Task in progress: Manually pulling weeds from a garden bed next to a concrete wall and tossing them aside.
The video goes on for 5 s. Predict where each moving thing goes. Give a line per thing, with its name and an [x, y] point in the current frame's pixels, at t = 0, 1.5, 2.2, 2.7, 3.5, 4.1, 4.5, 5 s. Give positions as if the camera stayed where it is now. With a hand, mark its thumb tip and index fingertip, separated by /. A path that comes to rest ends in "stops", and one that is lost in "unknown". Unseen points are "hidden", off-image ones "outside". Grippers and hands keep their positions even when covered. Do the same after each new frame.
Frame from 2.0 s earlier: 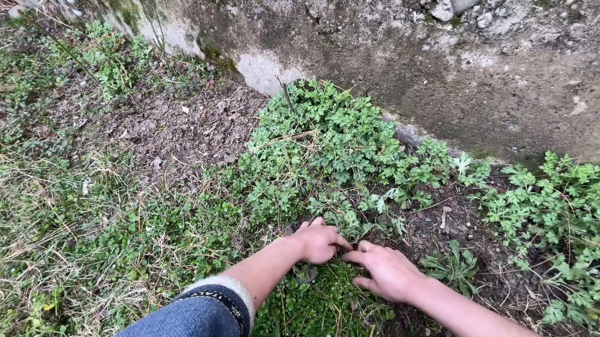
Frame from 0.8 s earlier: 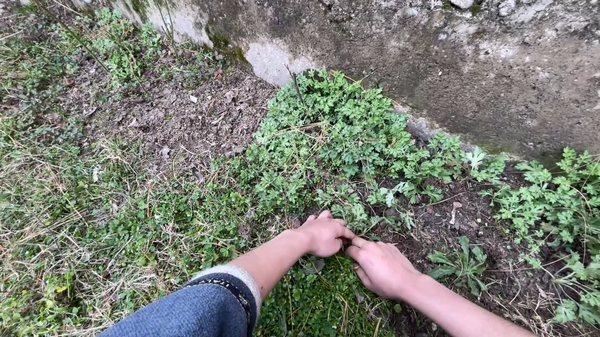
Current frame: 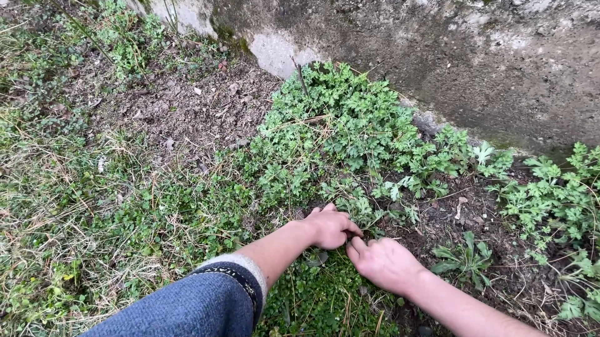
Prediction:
small green weed tuft: [354, 254] [351, 255] [352, 259] [354, 264] [356, 267] [357, 268] [344, 283] [363, 289]
left hand: [343, 234]/[363, 235] [344, 240]/[364, 234] [350, 242]/[361, 234] [347, 239]/[361, 235] [347, 237]/[363, 235] [348, 237]/[363, 236] [351, 245]/[363, 237] [343, 240]/[362, 239]
right hand: [367, 254]/[357, 251] [367, 257]/[371, 259] [372, 258]/[375, 262] [374, 270]/[378, 268] [372, 273]/[372, 265] [373, 275]/[372, 267] [357, 307]/[361, 292] [381, 292]/[374, 284]

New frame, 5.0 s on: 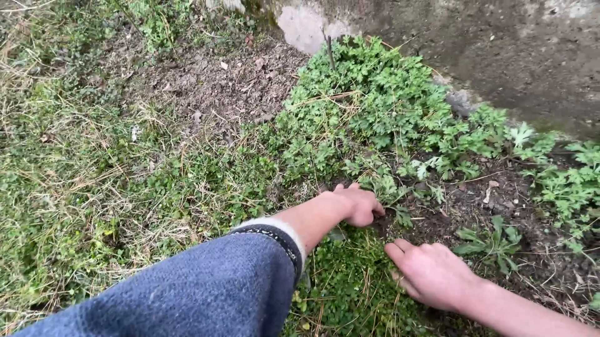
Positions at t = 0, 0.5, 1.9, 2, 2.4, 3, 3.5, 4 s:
small green weed tuft: [384, 265] [410, 261] hidden hidden hidden hidden hidden hidden
left hand: [367, 215]/[387, 217] [370, 214]/[388, 216] [377, 262]/[378, 219] [376, 258]/[376, 217] [351, 237]/[345, 196] [299, 202]/[295, 174] [311, 150]/[308, 126] [306, 145]/[299, 125]
right hand: [403, 269]/[396, 260] [420, 272]/[408, 250] [384, 237]/[375, 234] [384, 237]/[371, 231] [382, 250]/[355, 216] [348, 226]/[365, 245] [340, 251]/[359, 252] [341, 261]/[352, 252]

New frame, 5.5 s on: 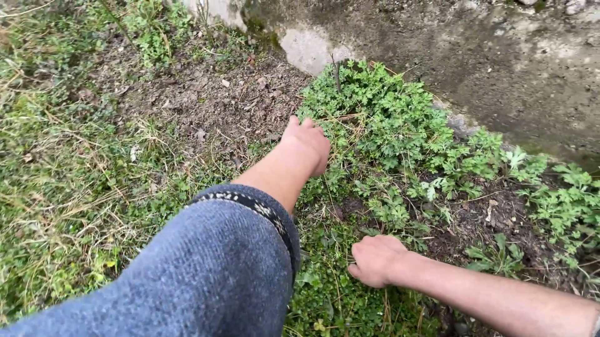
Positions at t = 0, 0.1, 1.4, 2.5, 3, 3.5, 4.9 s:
clump of stringy green weeds: hidden hidden [362, 281] [375, 284] [377, 288] [376, 271] [349, 288]
left hand: [316, 171]/[317, 152] [318, 184]/[322, 160] [344, 186]/[353, 164] [328, 167]/[335, 157] [306, 163]/[318, 147] [322, 176]/[325, 148] [316, 173]/[319, 158]
right hand: [349, 271]/[372, 277] [365, 265]/[373, 276] [381, 276]/[380, 278] [372, 289]/[388, 292] [373, 299]/[391, 310] [379, 289]/[388, 274] [356, 297]/[368, 313]

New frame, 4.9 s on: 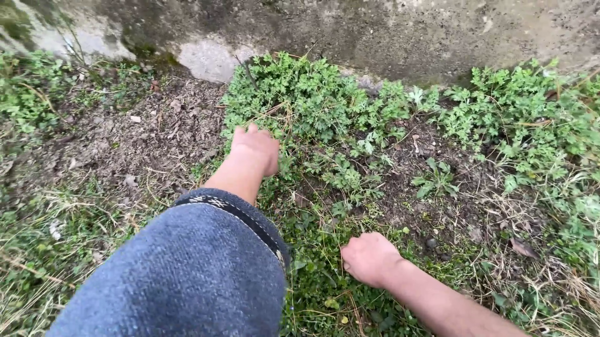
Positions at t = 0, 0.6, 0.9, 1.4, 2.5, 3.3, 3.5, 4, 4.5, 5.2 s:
clump of stringy green weeds: [340, 257] [360, 255] [378, 273] [455, 307] hidden hidden hidden hidden hidden hidden
handful of weeds and grass: hidden hidden hidden hidden [383, 254] [367, 256] [365, 255] [368, 256] [379, 262] [388, 280]
left hand: [269, 169]/[266, 154] [269, 147]/[267, 135] [277, 137]/[278, 128] [287, 139]/[286, 124] [274, 127]/[275, 118] [273, 130]/[271, 122] [270, 131]/[268, 121] [272, 127]/[268, 117] [279, 127]/[277, 122] [275, 136]/[277, 124]
right hand: [349, 262]/[365, 270] [376, 260]/[387, 271] [397, 286]/[409, 295] outside [381, 250]/[391, 247] [373, 272]/[382, 266] [377, 271]/[385, 264] [381, 274]/[390, 267] [385, 284]/[405, 278] [406, 310]/[426, 298]

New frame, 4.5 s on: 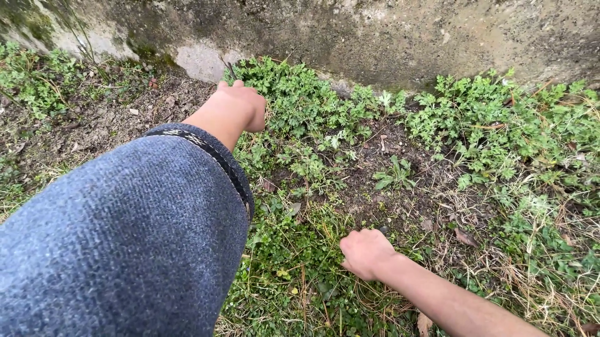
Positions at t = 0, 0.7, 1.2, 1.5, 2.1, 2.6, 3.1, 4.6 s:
handful of weeds and grass: [338, 246] [343, 261] [415, 217] [375, 214] hidden hidden hidden hidden
small leafy weed clump: hidden hidden hidden hidden hidden [359, 260] [352, 260] [360, 274]
left hand: [250, 120]/[252, 117] [248, 129]/[253, 119] [264, 125]/[267, 122] [265, 127]/[265, 121] [255, 127]/[255, 122] [250, 130]/[252, 120] [246, 132]/[248, 122] [243, 131]/[247, 124]
right hand: [342, 265]/[360, 261] [355, 288]/[375, 278] [423, 226]/[432, 228] [392, 227]/[391, 220] [359, 258]/[358, 246] [346, 295]/[363, 256] [367, 284]/[359, 259] [374, 308]/[387, 288]

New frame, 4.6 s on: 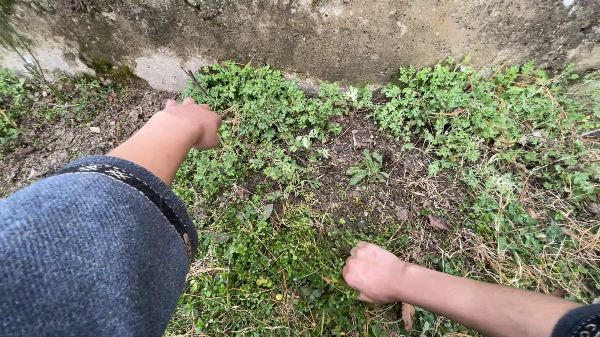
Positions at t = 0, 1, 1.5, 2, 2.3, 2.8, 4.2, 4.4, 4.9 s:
small leafy weed clump: [341, 270] [359, 203] hidden hidden hidden hidden hidden hidden hidden
leafy green weed bunch: hidden hidden hidden [341, 254] [341, 252] [339, 254] [359, 279] [373, 288] [381, 289]
right hand: [358, 301]/[369, 279] [372, 218]/[379, 207] [342, 245]/[360, 243] [339, 270]/[362, 255] [348, 262]/[357, 255] [349, 263]/[359, 255] [383, 301]/[392, 279] [396, 313]/[403, 292] [409, 321]/[415, 296]

